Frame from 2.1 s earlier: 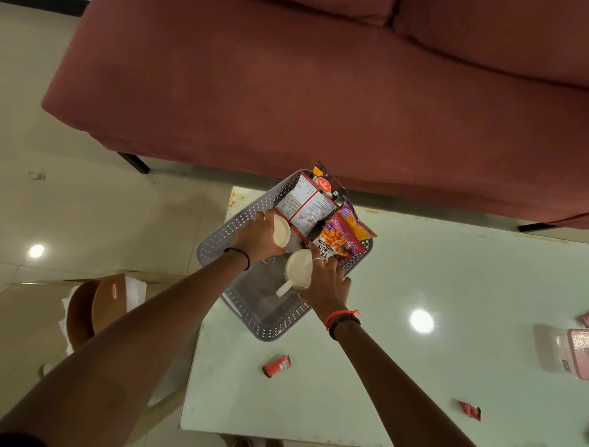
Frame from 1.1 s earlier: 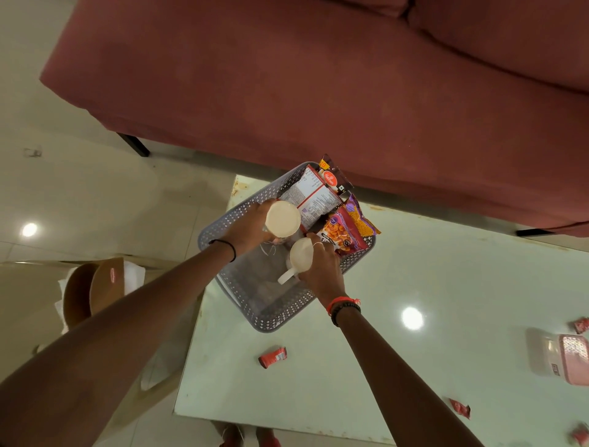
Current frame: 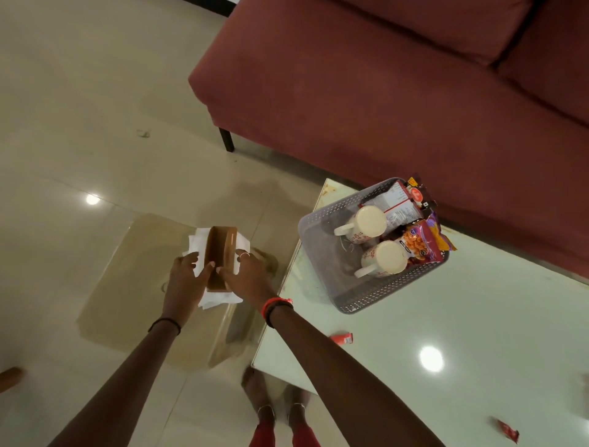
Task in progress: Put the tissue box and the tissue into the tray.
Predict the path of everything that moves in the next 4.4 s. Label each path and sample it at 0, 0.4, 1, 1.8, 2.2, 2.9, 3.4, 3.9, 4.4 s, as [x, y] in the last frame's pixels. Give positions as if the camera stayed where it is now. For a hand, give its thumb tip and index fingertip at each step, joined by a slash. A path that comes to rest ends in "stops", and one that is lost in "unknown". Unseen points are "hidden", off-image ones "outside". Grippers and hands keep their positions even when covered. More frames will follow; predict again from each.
brown wooden tissue holder: [221, 258] [221, 258] [304, 236] [331, 251] stops
stack of white tissues: [201, 258] [201, 258] [201, 258] [201, 258] [201, 258] [219, 262] [219, 264] [227, 270] [265, 276]
left hand: [209, 264]/[199, 256] [204, 263]/[208, 261] [307, 251]/[304, 250] [339, 260]/[333, 256] [340, 263]/[338, 261] [199, 275]/[183, 268] [204, 279]/[197, 290] [202, 273]/[197, 284] [249, 268]/[245, 259]
right hand: [219, 269]/[235, 259] [227, 269]/[228, 257] [329, 250]/[323, 238] [354, 262]/[347, 255] [354, 260]/[348, 255] [253, 262]/[266, 260] [229, 270]/[238, 277] [230, 269]/[230, 262] [281, 278]/[277, 260]

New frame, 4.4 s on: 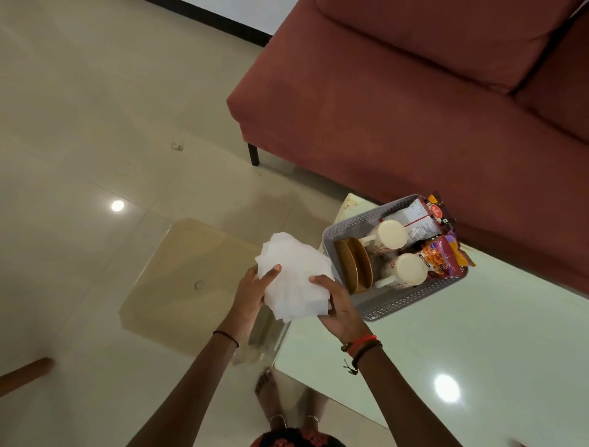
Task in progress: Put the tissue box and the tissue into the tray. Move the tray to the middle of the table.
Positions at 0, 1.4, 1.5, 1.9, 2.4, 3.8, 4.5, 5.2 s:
cream patterned mug: [388, 237] [388, 237] [388, 237] [388, 237] [388, 237] [388, 237] [390, 240] [420, 286]
cream patterned mug: [407, 270] [407, 270] [407, 270] [407, 270] [407, 270] [407, 270] [404, 276] [419, 338]
brown wooden tissue holder: [352, 265] [352, 265] [352, 265] [352, 265] [352, 265] [352, 265] [354, 264] [363, 297]
stack of white tissues: [294, 277] [356, 289] [353, 284] [353, 264] [352, 261] [355, 261] [352, 259] [362, 293]
grey perforated plastic tray: [393, 257] [393, 257] [393, 257] [393, 257] [393, 257] [394, 257] [392, 261] [416, 318]
left hand: [281, 268]/[276, 261] [354, 265]/[342, 251] [353, 260]/[340, 244] [358, 243]/[346, 228] [353, 239]/[347, 226] [343, 274]/[341, 260] [339, 280]/[344, 261] [345, 301]/[345, 286]
right hand: [310, 279]/[306, 263] [380, 297]/[378, 292] [376, 300]/[372, 295] [370, 284]/[368, 281] [365, 285]/[369, 281] [479, 227]/[471, 238] [455, 237]/[456, 241] [506, 325]/[510, 331]

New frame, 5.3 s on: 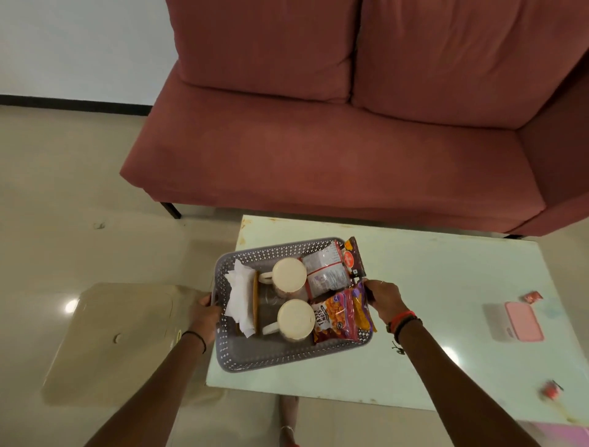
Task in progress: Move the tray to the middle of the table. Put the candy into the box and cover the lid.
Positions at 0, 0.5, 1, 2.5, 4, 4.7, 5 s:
cream patterned mug: [289, 277] [332, 323] [401, 330] [417, 282] stops
cream patterned mug: [295, 320] [334, 379] [404, 384] [420, 317] stops
brown wooden tissue holder: [255, 302] [290, 347] [359, 349] [387, 292] [383, 294] stops
stack of white tissues: [240, 297] [273, 343] [347, 342] [380, 286] stops
grey perforated plastic tray: [290, 304] [328, 356] [397, 363] [416, 300] stops
left hand: [226, 310]/[227, 299] [257, 351]/[260, 334] [324, 347]/[331, 342] [365, 287]/[370, 285] [437, 311]/[428, 300] [535, 332]/[516, 336] [521, 319]/[508, 321]
right hand: [363, 284]/[363, 289] [426, 356]/[418, 357] [496, 368]/[488, 372] [483, 308]/[475, 307] [523, 324]/[523, 326] [554, 321]/[549, 307] [532, 322]/[527, 301]

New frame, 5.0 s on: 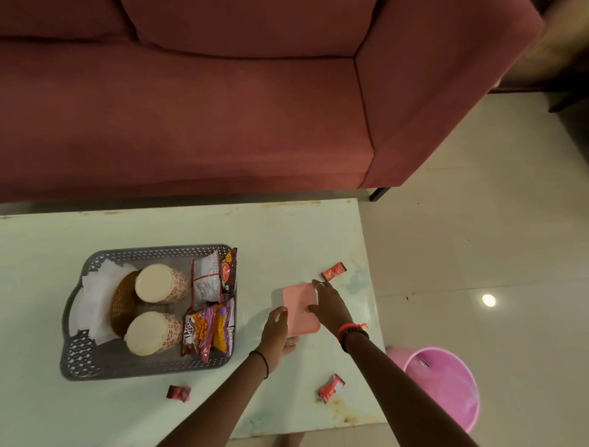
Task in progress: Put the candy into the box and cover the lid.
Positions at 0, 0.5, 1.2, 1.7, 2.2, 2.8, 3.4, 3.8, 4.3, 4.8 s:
pink box lid: [301, 309] [301, 308] [299, 310] [327, 316] [340, 328] stops
red wrapped candy: [179, 393] [179, 393] [179, 393] [179, 393] [179, 393] [178, 392] [186, 390] [224, 411] [291, 323] [298, 300]
red wrapped candy: [330, 388] [330, 388] [330, 388] [330, 388] [330, 388] [326, 368] [321, 348] [302, 311] stops
left hand: [286, 309]/[285, 310] [284, 309]/[286, 310] [281, 308]/[287, 315] [272, 322]/[278, 335] [272, 352]/[273, 365] [174, 421]/[189, 401] [181, 401]/[178, 392] [221, 417]/[217, 411] [292, 323]/[286, 320] [300, 303]/[297, 291]
right hand: [310, 307]/[316, 280] [309, 300]/[306, 277] [308, 289]/[303, 266] [343, 317]/[342, 315] [343, 359]/[337, 360] [325, 394]/[328, 375] [316, 353]/[321, 349] [304, 317]/[302, 314] [343, 285]/[335, 279] [338, 281]/[328, 274]

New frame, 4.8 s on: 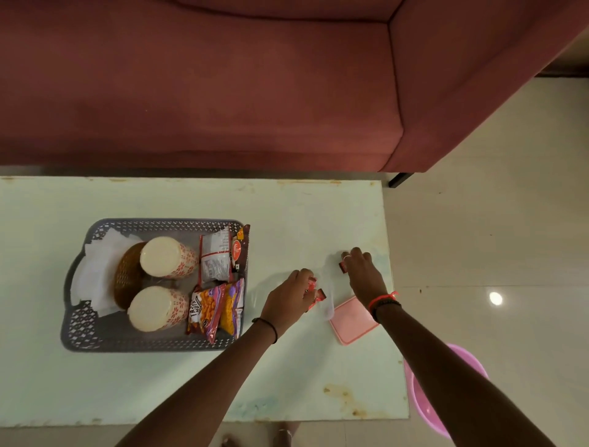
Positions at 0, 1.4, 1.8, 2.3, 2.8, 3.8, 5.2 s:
pink box lid: [354, 319] [354, 319] [354, 319] [354, 319] [354, 319] [344, 321] [317, 295]
red wrapped candy: outside outside outside outside [13, 363] [306, 299] hidden
left hand: [316, 288]/[312, 275] [216, 358]/[219, 345] [46, 404]/[54, 390] outside [7, 371]/[8, 356] [308, 306]/[309, 296] [292, 279]/[300, 289]
right hand: [357, 267]/[346, 260] [275, 337]/[277, 326] [181, 389]/[188, 379] [118, 380]/[124, 369] [151, 377]/[151, 370] [356, 308]/[350, 300] [317, 320]/[311, 288]

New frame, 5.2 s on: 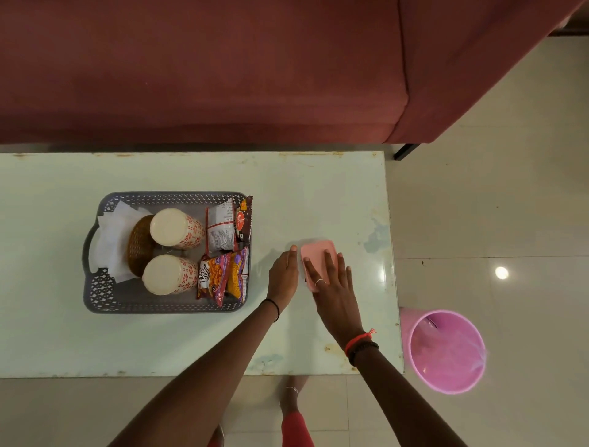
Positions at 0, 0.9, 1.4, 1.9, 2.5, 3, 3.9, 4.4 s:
clear plastic box: [313, 267] [313, 260] [314, 264] [313, 263] [313, 263] [311, 263] [308, 263] [271, 260]
pink box lid: [318, 264] [317, 256] [317, 262] [317, 262] [317, 263] [314, 262] [312, 263] [274, 258]
left hand: [293, 248]/[301, 258] [300, 257]/[299, 253] [316, 282]/[306, 244] [312, 277]/[305, 243] [308, 270]/[304, 240] [316, 275]/[298, 241] [298, 282]/[294, 284] [276, 277]/[281, 281]
right hand: [317, 286]/[311, 257] [308, 286]/[309, 252] [332, 276]/[331, 246] [327, 283]/[331, 278] [337, 243]/[329, 244] [334, 244]/[333, 245] [331, 269]/[328, 265] [292, 262]/[291, 259]

